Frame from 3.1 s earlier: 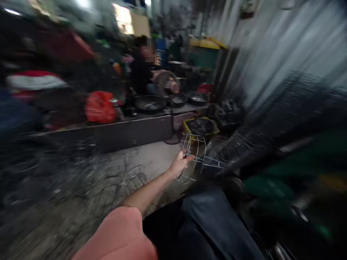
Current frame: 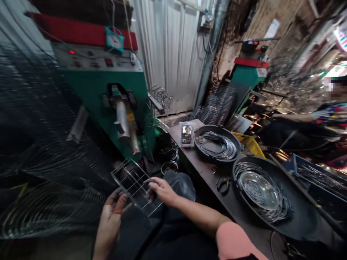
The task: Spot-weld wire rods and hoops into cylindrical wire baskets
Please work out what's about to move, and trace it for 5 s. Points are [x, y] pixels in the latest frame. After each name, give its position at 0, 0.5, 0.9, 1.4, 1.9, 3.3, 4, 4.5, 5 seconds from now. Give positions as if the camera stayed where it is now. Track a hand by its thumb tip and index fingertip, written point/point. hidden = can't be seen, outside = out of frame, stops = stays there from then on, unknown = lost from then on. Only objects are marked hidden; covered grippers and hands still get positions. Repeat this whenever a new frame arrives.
curved wire basket frame: [137, 188] [140, 187] [142, 186] [145, 187] [146, 189] [127, 175] [127, 171] stops
wire hoop: hidden hidden hidden [217, 138] [236, 119] [149, 163] [145, 160] stops
right hand: [149, 183]/[143, 185] [215, 153]/[214, 150] [222, 160]/[219, 159] [223, 144]/[220, 142] [242, 119]/[243, 119] [156, 152]/[157, 153] [154, 149]/[154, 150] stops

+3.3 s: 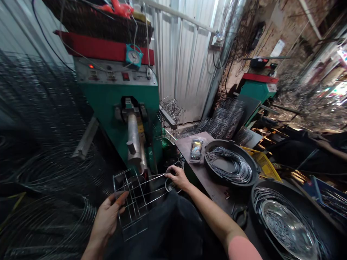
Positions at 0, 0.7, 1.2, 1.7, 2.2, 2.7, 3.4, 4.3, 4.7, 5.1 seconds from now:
curved wire basket frame: [131, 202] [132, 198] [131, 197] [131, 196] [131, 196] [130, 192] [131, 191] [132, 190] stops
wire hoop: [156, 187] [152, 181] [152, 180] [153, 179] [154, 178] [160, 178] [149, 177] [148, 174] [147, 173] [150, 172]
left hand: [128, 195]/[125, 192] [131, 187]/[129, 187] [130, 186]/[129, 187] [130, 184]/[129, 185] [129, 182]/[127, 184] [129, 182]/[126, 183] [130, 181]/[128, 182] [128, 178]/[126, 179] stops
right hand: [165, 173]/[166, 174] [163, 169]/[162, 169] [165, 167]/[164, 168] [164, 166]/[163, 167] [167, 164]/[166, 164] [167, 174]/[166, 173] [153, 174]/[152, 174] [153, 169]/[152, 170] stops

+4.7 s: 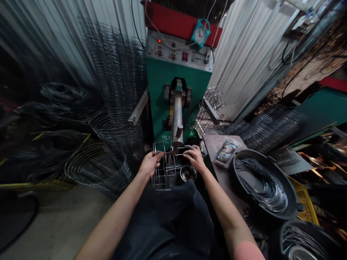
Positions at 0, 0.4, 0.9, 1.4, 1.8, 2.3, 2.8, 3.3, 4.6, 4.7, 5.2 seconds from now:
curved wire basket frame: [164, 166] [165, 167] [153, 191] [168, 208] [165, 214] [165, 212] [151, 208] [148, 208] [162, 178] [162, 176] [166, 178]
wire hoop: [179, 158] [182, 159] [187, 171] [197, 194] [192, 204] [190, 214] [186, 198] [182, 199] [178, 171] [175, 169] [179, 168]
left hand: [165, 153]/[161, 153] [166, 155]/[162, 154] [146, 183]/[141, 184] [149, 224]/[147, 193] [159, 242]/[160, 222] [159, 235]/[154, 222] [147, 216]/[143, 198] [141, 212]/[139, 195] [161, 173]/[155, 169] [161, 170]/[156, 167] [164, 165]/[161, 164]
right hand: [184, 154]/[183, 154] [184, 156]/[183, 156] [176, 225]/[175, 208] [175, 214]/[172, 218] [176, 186]/[176, 197] [193, 175]/[187, 179] [217, 191]/[214, 185] [210, 200]/[205, 194] [181, 166]/[182, 166] [180, 165]/[182, 165] [182, 159]/[183, 160]

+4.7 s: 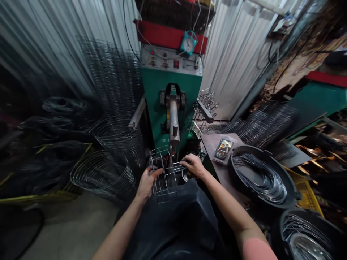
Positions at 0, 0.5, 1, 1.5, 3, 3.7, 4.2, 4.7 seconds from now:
curved wire basket frame: [163, 175] [167, 176] [167, 174] [167, 174] [167, 166] [155, 198] outside [163, 248]
wire hoop: [175, 168] [179, 166] [179, 163] [180, 164] [180, 157] [180, 168] [169, 201] [171, 170]
left hand: [162, 169]/[157, 167] [164, 164]/[162, 164] [164, 162]/[163, 162] [165, 161]/[163, 162] [163, 154]/[160, 155] [133, 185]/[139, 185] [110, 196]/[112, 179] [154, 172]/[156, 162]
right hand: [179, 163]/[181, 163] [180, 158]/[182, 159] [180, 154]/[182, 156] [185, 157]/[186, 155] [184, 151]/[187, 153] [203, 175]/[202, 165] [195, 202]/[190, 191] [188, 163]/[186, 164]

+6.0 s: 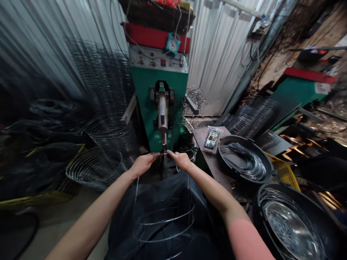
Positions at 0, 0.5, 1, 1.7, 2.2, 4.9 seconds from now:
curved wire basket frame: [164, 225] [161, 219] [164, 212] [165, 207] [164, 205] hidden
wire hoop: [163, 166] [164, 166] [163, 157] [163, 156] [162, 156] hidden
left hand: [156, 159]/[160, 155] [154, 160]/[160, 155] [156, 149]/[160, 146] [157, 148]/[161, 146] [157, 146]/[160, 146] unknown
right hand: [175, 158]/[168, 152] [173, 158]/[168, 155] [173, 149]/[169, 146] [170, 146]/[169, 146] [169, 146]/[169, 146] [249, 175]/[249, 175]

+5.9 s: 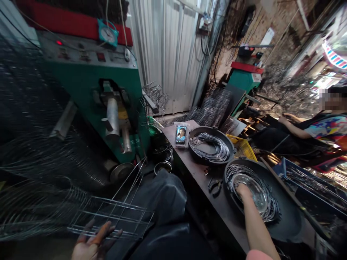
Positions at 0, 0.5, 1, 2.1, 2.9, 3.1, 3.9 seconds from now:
curved wire basket frame: hidden [112, 221] [114, 216] [103, 193] stops
wire hoop: hidden [132, 183] [132, 182] [124, 166] [125, 164] [124, 164] [121, 163]
short wire piece: hidden hidden [199, 167] [133, 162] [131, 160] [130, 158] [128, 155]
right hand: [236, 189]/[237, 188] [242, 190]/[241, 189] [197, 168]/[195, 168] [133, 161]/[135, 166] [130, 159]/[133, 164] [130, 157]/[132, 162] [128, 154]/[130, 158]

